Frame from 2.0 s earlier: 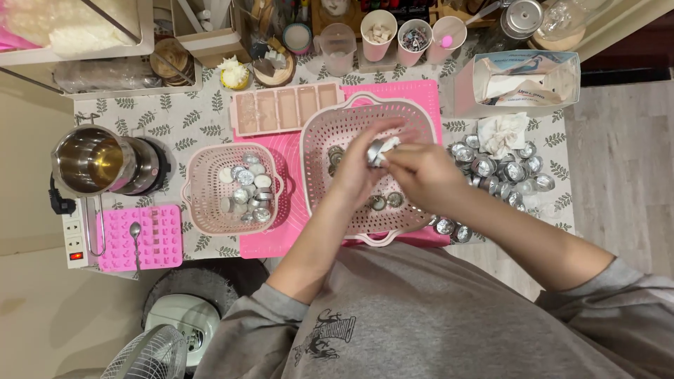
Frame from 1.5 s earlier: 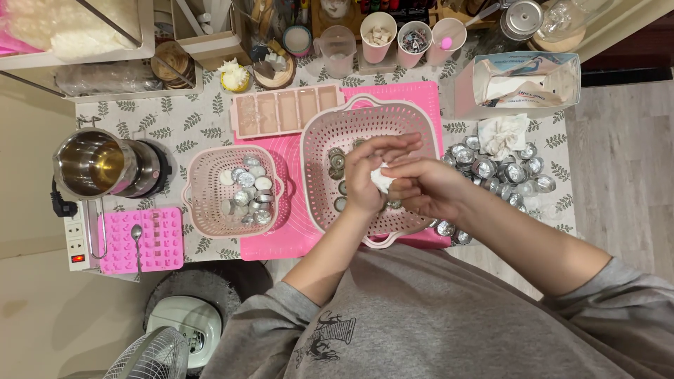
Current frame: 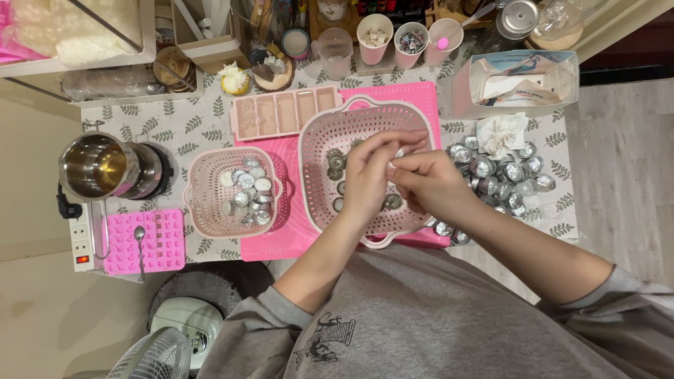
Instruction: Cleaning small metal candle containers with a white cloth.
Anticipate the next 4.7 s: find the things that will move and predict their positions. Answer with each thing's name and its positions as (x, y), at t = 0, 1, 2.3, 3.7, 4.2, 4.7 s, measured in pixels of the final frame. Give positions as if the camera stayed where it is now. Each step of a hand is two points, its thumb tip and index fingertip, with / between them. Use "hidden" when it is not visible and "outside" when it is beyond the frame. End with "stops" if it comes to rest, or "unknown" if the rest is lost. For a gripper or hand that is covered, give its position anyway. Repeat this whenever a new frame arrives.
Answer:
white cloth: (396, 160) (393, 171) (401, 167) (366, 156) (360, 153) (353, 124)
small metal candle tin: hidden (365, 157) (362, 170) (361, 174) (356, 173) (353, 154)
left hand: (392, 142)/(413, 137) (349, 132)/(367, 140) (388, 164)/(384, 160) (357, 141)/(370, 161) (354, 141)/(362, 166) (347, 135)/(357, 139)
right hand: (392, 173)/(395, 189) (408, 162)/(405, 173) (408, 184)/(398, 165) (381, 176)/(359, 160) (387, 175)/(354, 157) (379, 155)/(354, 137)

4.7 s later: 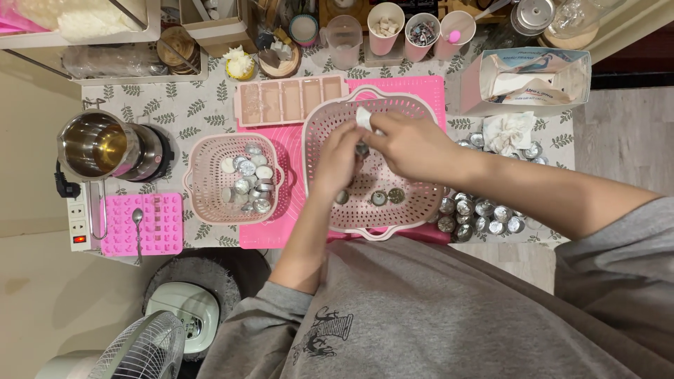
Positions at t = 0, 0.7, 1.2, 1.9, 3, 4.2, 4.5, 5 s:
white cloth: (364, 119) (370, 136) (392, 168) (450, 157) (556, 192) (544, 182) (495, 175) (405, 193)
small metal candle tin: (361, 149) (363, 146) (366, 146) (370, 174) (486, 171) hidden hidden hidden
left hand: (357, 130)/(367, 135) (372, 149)/(367, 133) (373, 152)/(368, 136) (406, 173)/(389, 162) (484, 193)/(499, 161) (522, 206)/(519, 195) (476, 193)/(475, 187) (401, 188)/(399, 172)
right hand: (389, 152)/(365, 133) (390, 161)/(370, 151) (383, 149)/(370, 154) (459, 139)/(447, 131) (579, 189)/(567, 180) (555, 197)/(555, 180) (507, 183)/(496, 172) (423, 180)/(400, 159)

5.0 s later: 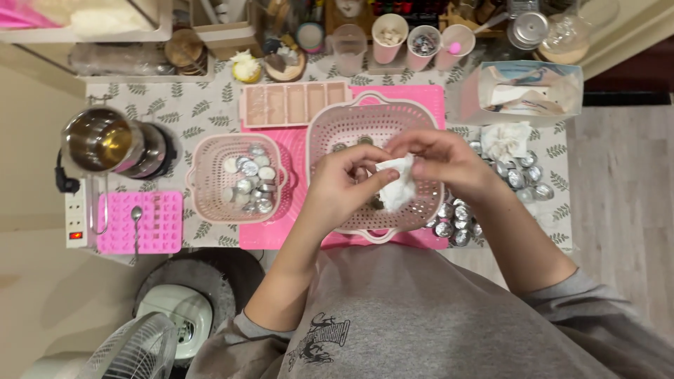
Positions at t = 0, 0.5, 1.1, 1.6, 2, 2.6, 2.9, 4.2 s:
white cloth: (397, 181) (348, 167) (310, 170) (299, 170) (300, 168) (300, 164) (325, 163) (303, 167)
left hand: (394, 177)/(392, 162) (339, 174)/(333, 151) (291, 165)/(281, 153) (270, 156)/(260, 142) (290, 168)/(294, 156) (289, 170)/(295, 165) (271, 168)/(275, 159) (248, 177)/(236, 156)
right hand: (414, 167)/(393, 149) (365, 158)/(351, 152) (332, 149)/(312, 148) (318, 144)/(304, 145) (303, 162)/(299, 153) (297, 175)/(291, 155) (325, 157)/(313, 155) (301, 168)/(296, 165)

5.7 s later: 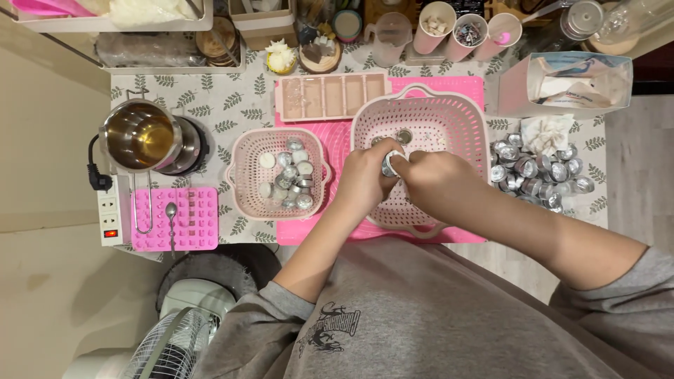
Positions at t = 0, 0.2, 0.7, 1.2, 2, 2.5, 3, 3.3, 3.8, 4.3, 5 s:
white cloth: (397, 160) (401, 180) (408, 152) (396, 177) (405, 151) (413, 173) (410, 163) (407, 173) (408, 175) (421, 179) (452, 155)
small metal candle tin: (391, 163) (391, 168) (397, 160) (392, 159) (399, 151) (401, 154) (403, 153) (403, 152) (402, 151) (400, 165) (389, 156)
left hand: (395, 180)/(397, 152) (395, 175)/(399, 155) (404, 133)/(409, 134) (387, 142)/(402, 142) (405, 131)/(429, 131) (399, 134)/(427, 120) (411, 130)/(432, 122) (400, 142)/(421, 134) (413, 130)/(436, 132) (401, 149)/(416, 159) (369, 128)/(393, 141)
right hand: (414, 180)/(400, 166) (407, 182)/(396, 178) (416, 192)/(406, 153) (399, 178)/(406, 184) (416, 163)/(404, 150) (409, 166)/(405, 172) (416, 165)/(407, 158) (405, 168)/(407, 176) (412, 173)/(412, 174) (420, 168)/(413, 174) (453, 167)/(448, 155)

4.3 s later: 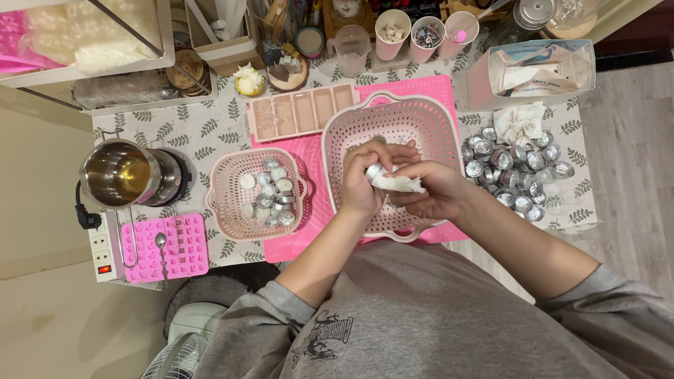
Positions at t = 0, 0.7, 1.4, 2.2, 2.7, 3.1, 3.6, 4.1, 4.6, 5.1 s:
white cloth: (398, 183) (425, 156) (426, 172) (438, 177) (450, 166) (447, 167) (442, 177) (438, 154) (425, 159) (418, 167)
small metal candle tin: (375, 173) (363, 165) (365, 165) (404, 185) (406, 188) (402, 184) (405, 177) (390, 173) (379, 163) (389, 166)
left hand: (374, 157)/(390, 165) (340, 140)/(365, 150) (339, 135)/(370, 154) (419, 165)/(419, 164) (399, 153)/(426, 160) (402, 153)/(427, 153) (397, 145)/(410, 146) (360, 142)/(396, 155) (368, 150)/(384, 152) (394, 149)/(401, 152)
right hand: (396, 172)/(390, 180) (428, 168)/(421, 157) (450, 157)/(425, 154) (463, 164)/(436, 152) (446, 158)/(440, 159) (459, 164)/(442, 150) (440, 163)/(414, 155) (431, 150)/(427, 140) (419, 147)/(409, 148) (417, 151)/(403, 155)

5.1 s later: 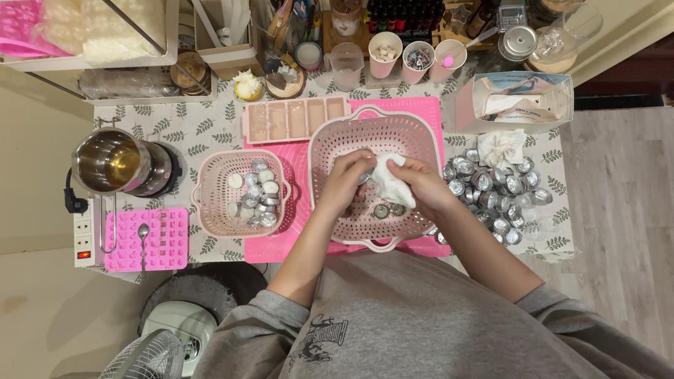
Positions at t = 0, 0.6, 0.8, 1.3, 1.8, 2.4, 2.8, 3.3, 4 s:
white cloth: (392, 179) (390, 174) (385, 166) (389, 160) (389, 175) (390, 167) (396, 160) (356, 166) (362, 154)
small metal candle tin: (364, 176) (357, 170) (352, 175) hidden hidden (366, 199) (347, 180) (349, 181) (351, 166)
left hand: (369, 160)/(377, 163) (358, 149)/(367, 163) (350, 151)/(363, 145) (374, 174)/(386, 164) (373, 176)/(380, 173) (373, 178)/(389, 172) (336, 155)/(357, 170) (350, 153)/(375, 163) (352, 149)/(374, 141)
right hand: (392, 163)/(380, 166) (399, 168)/(394, 170) (397, 160)/(385, 148) (401, 154)/(391, 153) (399, 160)/(383, 159) (384, 190)/(381, 166) (394, 175)/(387, 164) (369, 188)/(358, 175) (368, 180)/(363, 168)

